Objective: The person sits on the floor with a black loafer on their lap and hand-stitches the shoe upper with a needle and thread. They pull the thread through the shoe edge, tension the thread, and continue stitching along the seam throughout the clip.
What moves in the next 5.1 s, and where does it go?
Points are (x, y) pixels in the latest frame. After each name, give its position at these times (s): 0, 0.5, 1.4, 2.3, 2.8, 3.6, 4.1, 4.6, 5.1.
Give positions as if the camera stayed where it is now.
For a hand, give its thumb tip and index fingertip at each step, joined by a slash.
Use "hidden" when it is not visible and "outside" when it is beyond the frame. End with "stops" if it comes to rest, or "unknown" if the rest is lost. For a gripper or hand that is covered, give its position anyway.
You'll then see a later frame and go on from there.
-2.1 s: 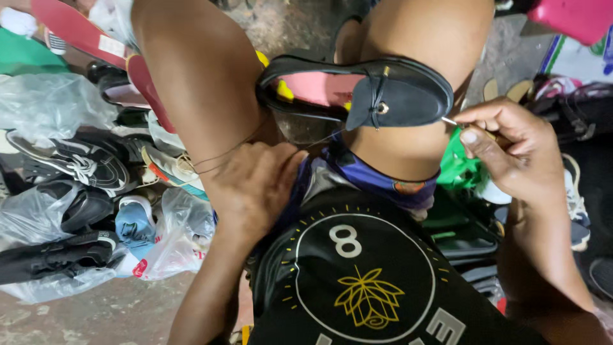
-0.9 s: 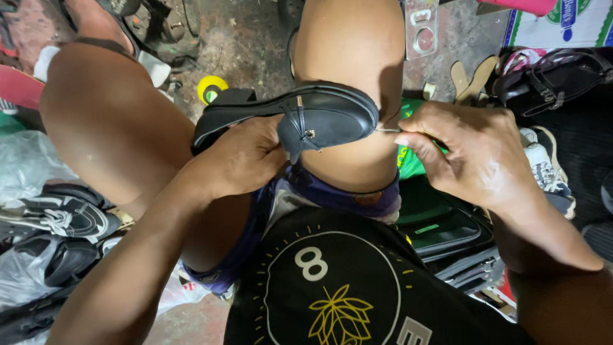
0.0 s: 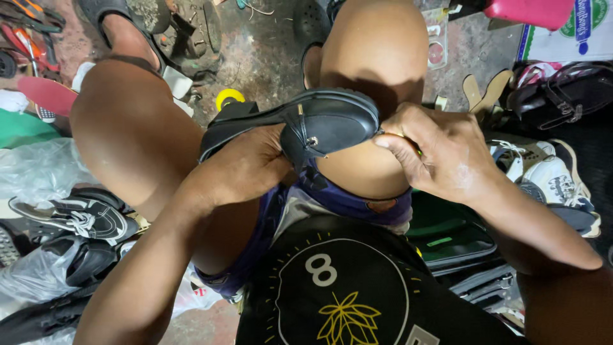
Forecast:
black loafer with pink insole: (291, 125) (295, 122) (291, 120) (304, 124) (297, 122) (298, 125) (300, 125) (301, 121) (287, 125)
stitching awl with brass-colored handle: (406, 142) (387, 127) (395, 120) (447, 139) (427, 136) (511, 57) (487, 87) (457, 125) (403, 128)
black thread: (180, 182) (176, 193) (169, 214) (201, 198) (205, 190) (445, 88) (405, 151) (396, 126) (206, 181)
left hand: (294, 163)/(322, 149) (285, 163)/(316, 144) (277, 158)/(307, 144) (398, 143)/(412, 116) (388, 146)/(387, 81) (411, 177)/(412, 84) (415, 174)/(414, 83) (266, 182)/(249, 153) (230, 203)/(205, 219)
right hand: (380, 142)/(394, 132) (383, 134)/(396, 123) (376, 129)/(414, 126) (417, 137)/(447, 138) (399, 135)/(409, 131) (489, 60)/(486, 68) (501, 90)/(483, 82) (464, 128)/(454, 87) (353, 137)/(384, 103)

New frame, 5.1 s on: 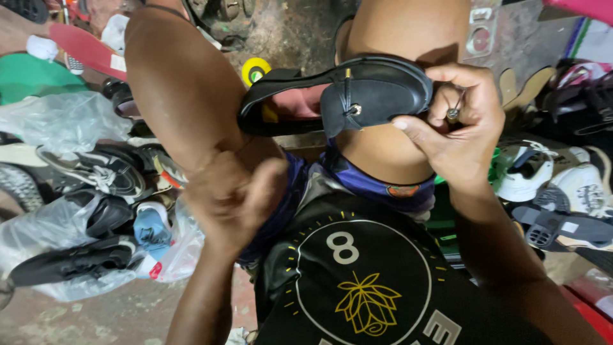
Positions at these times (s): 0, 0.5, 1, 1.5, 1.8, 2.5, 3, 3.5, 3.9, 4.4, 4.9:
black loafer with pink insole: (337, 96) (334, 98) (338, 95) (338, 98) (334, 100) (339, 98) (346, 98) (346, 99) (345, 92) (348, 89) (361, 96)
stitching awl with brass-colored handle: (453, 112) (449, 110) (450, 113) (450, 112) (449, 112) (451, 116) (477, 149) (495, 127) (456, 110) (496, 74) (490, 136)
black thread: (244, 146) (216, 161) (190, 156) (249, 156) (228, 175) (208, 187) (210, 188) (215, 187) (219, 188) (224, 182) (236, 172)
left hand: (265, 171)/(238, 184) (110, 178)/(108, 189) (303, 144)/(291, 121) (232, 173)/(220, 171) (180, 191)/(162, 187) (307, 136)/(302, 133) (321, 126)/(299, 137) (308, 138)/(309, 129) (328, 135)/(321, 125) (366, 128)/(361, 97) (390, 117)/(385, 91)
right hand: (396, 117)/(436, 84) (395, 115)/(435, 79) (397, 116)/(436, 82) (396, 116)/(437, 78) (394, 116)/(438, 76) (398, 120)/(438, 84) (434, 170)/(458, 91) (453, 120)/(465, 122) (426, 87)/(439, 105) (468, 59)/(461, 79) (494, 112)/(478, 105)

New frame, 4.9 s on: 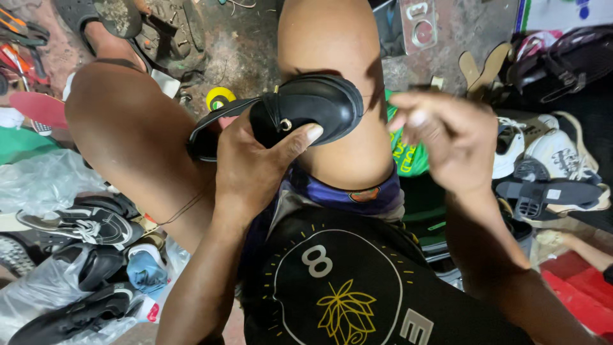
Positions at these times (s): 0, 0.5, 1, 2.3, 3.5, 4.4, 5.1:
stitching awl with brass-colored handle: (418, 128) (403, 133) (398, 130) (411, 105) (399, 111) (368, 107) (361, 115)
black thread: (182, 210) (182, 210) (182, 210) (196, 205) (152, 222) stops
left hand: (314, 129)/(307, 105) (320, 133)/(309, 108) (334, 137)/(311, 110) (132, 237)/(147, 242) (228, 147)/(232, 149) (278, 145)/(297, 123) (276, 143)/(285, 135)
right hand: (414, 106)/(402, 102) (388, 129)/(372, 112) (397, 129)/(375, 113) (382, 111)/(380, 105) (373, 115)/(369, 104) (366, 114)/(363, 102) (363, 120)/(376, 108)

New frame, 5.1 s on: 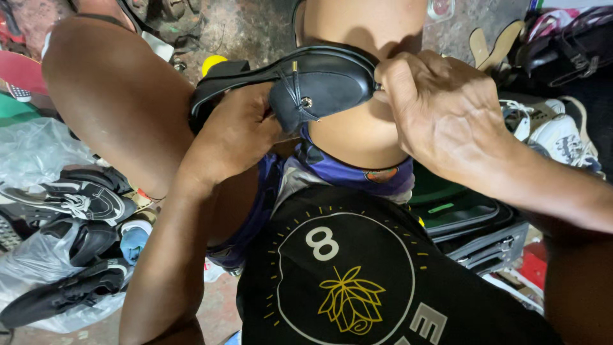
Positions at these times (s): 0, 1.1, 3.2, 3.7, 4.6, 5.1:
black loafer with pink insole: (287, 88) (285, 88) (281, 94) (285, 83) (273, 92) (264, 95)
stitching awl with brass-colored handle: (383, 87) (442, 62) hidden (458, 84) (399, 88) (394, 88)
black thread: (155, 199) (388, 81) (389, 119) (391, 86) (189, 177) (159, 188)
left hand: (288, 115)/(296, 108) (272, 113)/(291, 104) (404, 135)/(410, 28) (293, 138)/(282, 95) (87, 202)/(93, 238) (258, 145)/(235, 118)
right hand: (384, 94)/(401, 80) (404, 79)/(463, 73) (567, 21)/(570, 15) (466, 77)/(443, 51) (348, 107)/(377, 59) (344, 108)/(371, 59)

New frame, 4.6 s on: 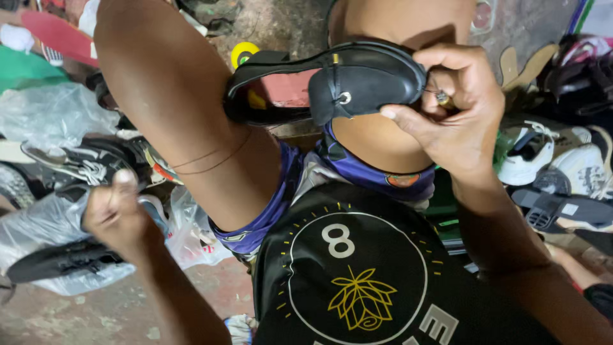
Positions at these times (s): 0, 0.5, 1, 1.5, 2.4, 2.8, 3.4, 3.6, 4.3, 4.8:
black loafer with pink insole: (326, 86) (318, 87) (328, 85) (334, 81) (314, 78) (325, 83) (337, 83) (335, 82) (323, 84) (314, 79)
stitching awl with brass-colored handle: (443, 98) (439, 97) (458, 120) (466, 107) (427, 84) (532, 66) (467, 120) (467, 120) (451, 102) (414, 95)
black thread: (211, 161) (186, 167) (178, 169) (178, 170) (188, 181) (203, 161) (205, 153) stops
left hand: (116, 172)/(116, 208) (295, 137)/(278, 108) (297, 118)/(271, 132) (288, 114)/(273, 135) (293, 114)/(282, 123) (373, 102)/(363, 76) (382, 108)/(375, 85) (383, 109)/(375, 84) (396, 109)/(366, 76) (384, 108)/(346, 70)
right hand: (387, 111)/(426, 67) (383, 111)/(419, 66) (417, 148)/(448, 58) (431, 110)/(444, 108) (401, 59)/(413, 83) (599, 29)/(542, 32) (449, 114)/(440, 96) (451, 116)/(440, 96) (464, 112)/(436, 90) (430, 95)/(431, 99)

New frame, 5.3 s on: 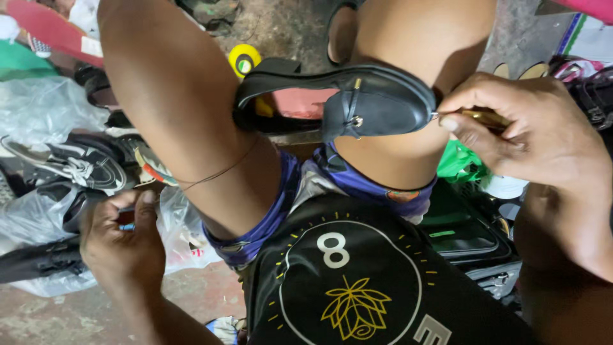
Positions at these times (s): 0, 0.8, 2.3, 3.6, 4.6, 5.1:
black loafer with pink insole: (335, 101) (335, 101) (326, 105) (336, 101) (369, 113) (348, 110)
stitching awl with brass-colored handle: (479, 117) (465, 119) (430, 124) (490, 105) (492, 126) (492, 138)
black thread: (218, 172) (281, 139) hidden (436, 107) (253, 183) (247, 174)
left hand: (135, 192)/(128, 199) (245, 189)/(243, 189) (320, 136)/(342, 125) (328, 129)/(345, 128) (463, 125)/(476, 97) (455, 157)/(502, 86)
right hand: (450, 126)/(448, 112) (445, 123)/(435, 108) (415, 130)/(435, 117) (449, 119)/(495, 107) (455, 143)/(477, 114) (458, 140)/(463, 135)

